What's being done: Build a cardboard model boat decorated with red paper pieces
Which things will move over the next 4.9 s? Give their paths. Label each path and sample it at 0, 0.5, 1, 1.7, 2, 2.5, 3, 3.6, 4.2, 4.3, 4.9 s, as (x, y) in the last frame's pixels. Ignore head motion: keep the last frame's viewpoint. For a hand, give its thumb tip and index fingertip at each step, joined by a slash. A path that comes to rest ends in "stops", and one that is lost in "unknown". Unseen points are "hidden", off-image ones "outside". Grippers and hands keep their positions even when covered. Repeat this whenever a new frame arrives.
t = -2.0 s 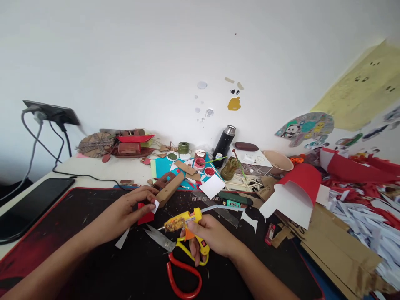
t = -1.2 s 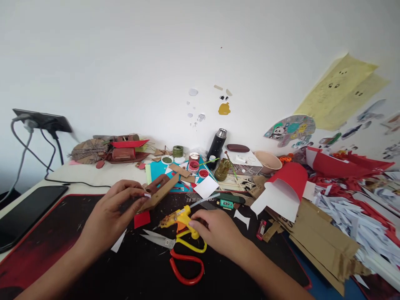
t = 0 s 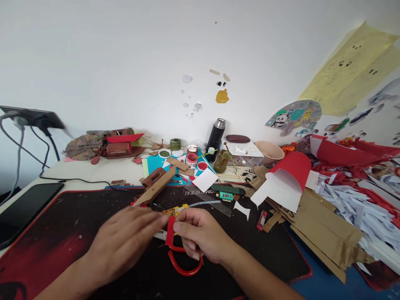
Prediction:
cardboard model boat: (156, 183) (155, 184) (156, 192) (159, 202) stops
small red paper strip: (171, 231) (173, 224) (174, 206) (173, 194) stops
left hand: (145, 222)/(161, 215) (145, 186)/(145, 182) (150, 184)/(146, 184) (156, 194)/(150, 193) (158, 195)/(151, 193) (157, 196)/(150, 195) stops
right hand: (171, 225)/(177, 230) (172, 219)/(178, 225) (172, 201)/(179, 208) (173, 190)/(179, 197) stops

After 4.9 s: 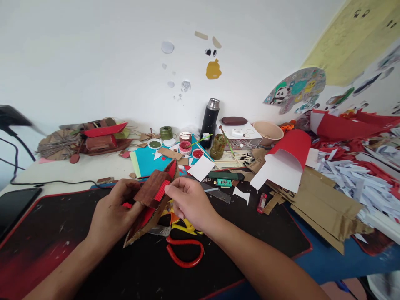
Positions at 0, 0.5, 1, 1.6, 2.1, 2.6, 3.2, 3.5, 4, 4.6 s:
cardboard model boat: (151, 201) (152, 201) (151, 201) (144, 196) (146, 201) (147, 208) stops
small red paper strip: (162, 190) (162, 190) (161, 190) (143, 176) (147, 185) (153, 191) stops
left hand: (145, 194)/(139, 190) (144, 195)/(139, 190) (145, 193)/(138, 190) (145, 186)/(136, 184) (144, 191)/(142, 189) (151, 199)/(146, 195) stops
right hand: (161, 186)/(170, 193) (162, 187)/(171, 194) (161, 185)/(168, 194) (174, 178)/(177, 184) (176, 181)/(174, 183) (168, 187)/(168, 185) (165, 190)/(165, 189) (165, 190)/(166, 191) (166, 190)/(166, 193) (172, 184)/(169, 185)

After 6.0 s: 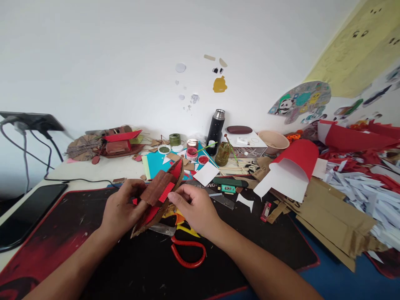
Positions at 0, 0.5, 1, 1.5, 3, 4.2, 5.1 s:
cardboard model boat: (157, 197) (158, 198) (158, 198) (143, 181) (146, 196) (159, 196) (165, 183)
small red paper strip: (166, 193) (168, 193) (166, 193) (141, 168) (154, 180) hidden hidden
left hand: (149, 193)/(144, 189) (149, 195)/(146, 189) (150, 194)/(144, 188) (142, 176)/(135, 177) (134, 192)/(130, 188) (131, 183)/(145, 173) (135, 181)/(137, 173)
right hand: (168, 194)/(170, 201) (168, 195)/(171, 202) (170, 194)/(172, 202) (177, 193)/(180, 205) (145, 210)/(151, 217) (184, 184)/(161, 226) (198, 173)/(199, 188)

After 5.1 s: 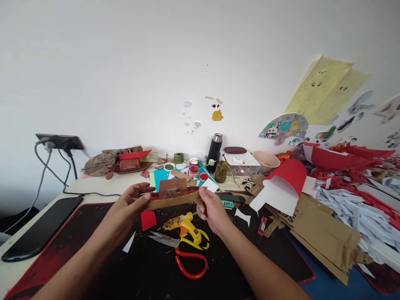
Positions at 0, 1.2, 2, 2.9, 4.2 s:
cardboard model boat: (174, 194) (164, 191) (169, 197) (166, 193) (169, 197)
left hand: (152, 191)/(151, 186) (158, 200)/(150, 206) (163, 207)/(157, 211) (159, 199)/(152, 206) (142, 219)/(141, 221)
right hand: (201, 186)/(201, 200) (195, 190)/(193, 192) (180, 197)/(181, 201) (190, 195)/(189, 200) (204, 217)/(203, 225)

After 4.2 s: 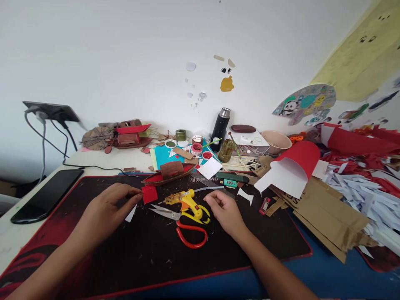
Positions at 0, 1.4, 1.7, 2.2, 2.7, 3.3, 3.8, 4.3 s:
yellow hot glue gun: (184, 198) (194, 175) (191, 177) (194, 173) (190, 158) (186, 152) (191, 153) (199, 152)
small red paper strip: hidden (190, 204) (190, 206) (188, 209) (189, 194) (197, 190) (205, 190) (206, 196)
scissors with red and yellow handles: (178, 218) (181, 223) (182, 231) stops
left hand: (140, 194)/(140, 196) (184, 213)/(186, 216) (186, 212)/(185, 214) (181, 208)/(182, 211) (190, 191)/(186, 200) (197, 187)/(195, 195) (204, 188)/(202, 194) (205, 193)/(203, 199)
right hand: (205, 195)/(204, 202) (207, 176)/(202, 177) (202, 179)/(197, 178) (204, 176)/(200, 175) (198, 167)/(196, 162) (205, 158)/(192, 157) (200, 164)/(195, 165) (206, 164)/(200, 165)

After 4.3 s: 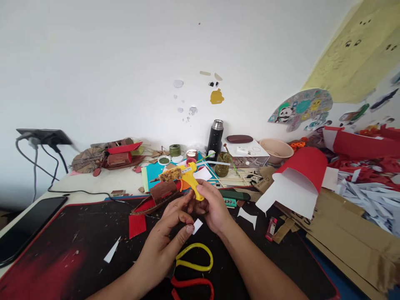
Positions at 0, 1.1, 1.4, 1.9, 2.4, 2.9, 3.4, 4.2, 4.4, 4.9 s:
yellow hot glue gun: (184, 173) (195, 173) (199, 172) (200, 177) (202, 178) (198, 180) (196, 182) (190, 187) stops
small red paper strip: (197, 226) (190, 241) (191, 242) (200, 239) (184, 217) (154, 183) (146, 198) (159, 202) stops
left hand: (194, 223)/(193, 230) (183, 239)/(191, 240) (186, 240)/(195, 243) (190, 236)/(197, 238) (177, 214)/(181, 214) (159, 188)/(155, 190) (146, 200)/(144, 201) (157, 203)/(156, 204) stops
right hand: (196, 185)/(191, 185) (196, 189)/(193, 190) (197, 188)/(196, 193) (196, 186)/(189, 189) (198, 184)/(192, 193) (191, 188)/(186, 196) (189, 188)/(184, 196) (182, 193)/(186, 206) (183, 193)/(188, 208) (181, 194)/(188, 210)

